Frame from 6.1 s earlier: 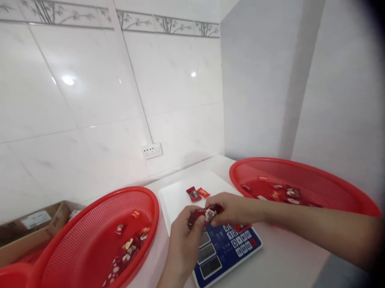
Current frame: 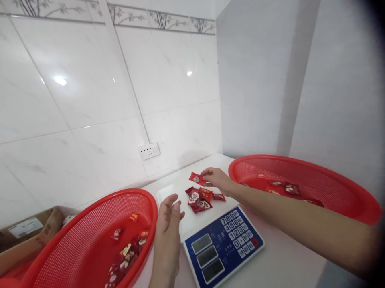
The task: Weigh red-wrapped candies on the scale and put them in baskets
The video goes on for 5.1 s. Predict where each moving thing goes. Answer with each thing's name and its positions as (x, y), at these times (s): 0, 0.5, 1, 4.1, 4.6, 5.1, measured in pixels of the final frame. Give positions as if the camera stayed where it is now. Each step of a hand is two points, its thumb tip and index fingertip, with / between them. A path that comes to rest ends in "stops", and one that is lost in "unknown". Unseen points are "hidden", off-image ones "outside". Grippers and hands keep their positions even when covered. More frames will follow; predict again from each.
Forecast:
dark red candy packet with white label: (194, 197) (194, 197) (194, 200) (187, 210) stops
red candy packet with round logo: (197, 178) (211, 187) stops
dark red and gold candy packet: hidden hidden hidden hidden (250, 175) (207, 216)
left hand: (175, 201)/(176, 197) (174, 201)/(174, 197) (176, 200)/(175, 197) (189, 203)/(187, 198) (196, 209)/(194, 203) (200, 215)/(199, 218)
right hand: (203, 179)/(201, 175) (213, 182)/(209, 179) (192, 205)/(190, 195) unknown

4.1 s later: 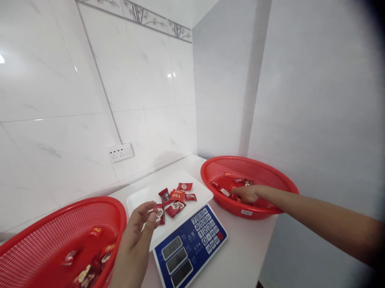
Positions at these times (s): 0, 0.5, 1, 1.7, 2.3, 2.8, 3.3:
dark red and gold candy packet: hidden (216, 175) (176, 219) (117, 208) (114, 218) (118, 219) (120, 218)
small bright red candy: hidden hidden hidden (197, 196) (198, 177) (185, 181) (218, 172)
left hand: (156, 209)/(156, 203) (164, 214)/(164, 207) (168, 220)/(168, 223) (109, 212)/(103, 212) (102, 214)/(105, 215) (108, 213)/(110, 217) (107, 213)/(110, 215)

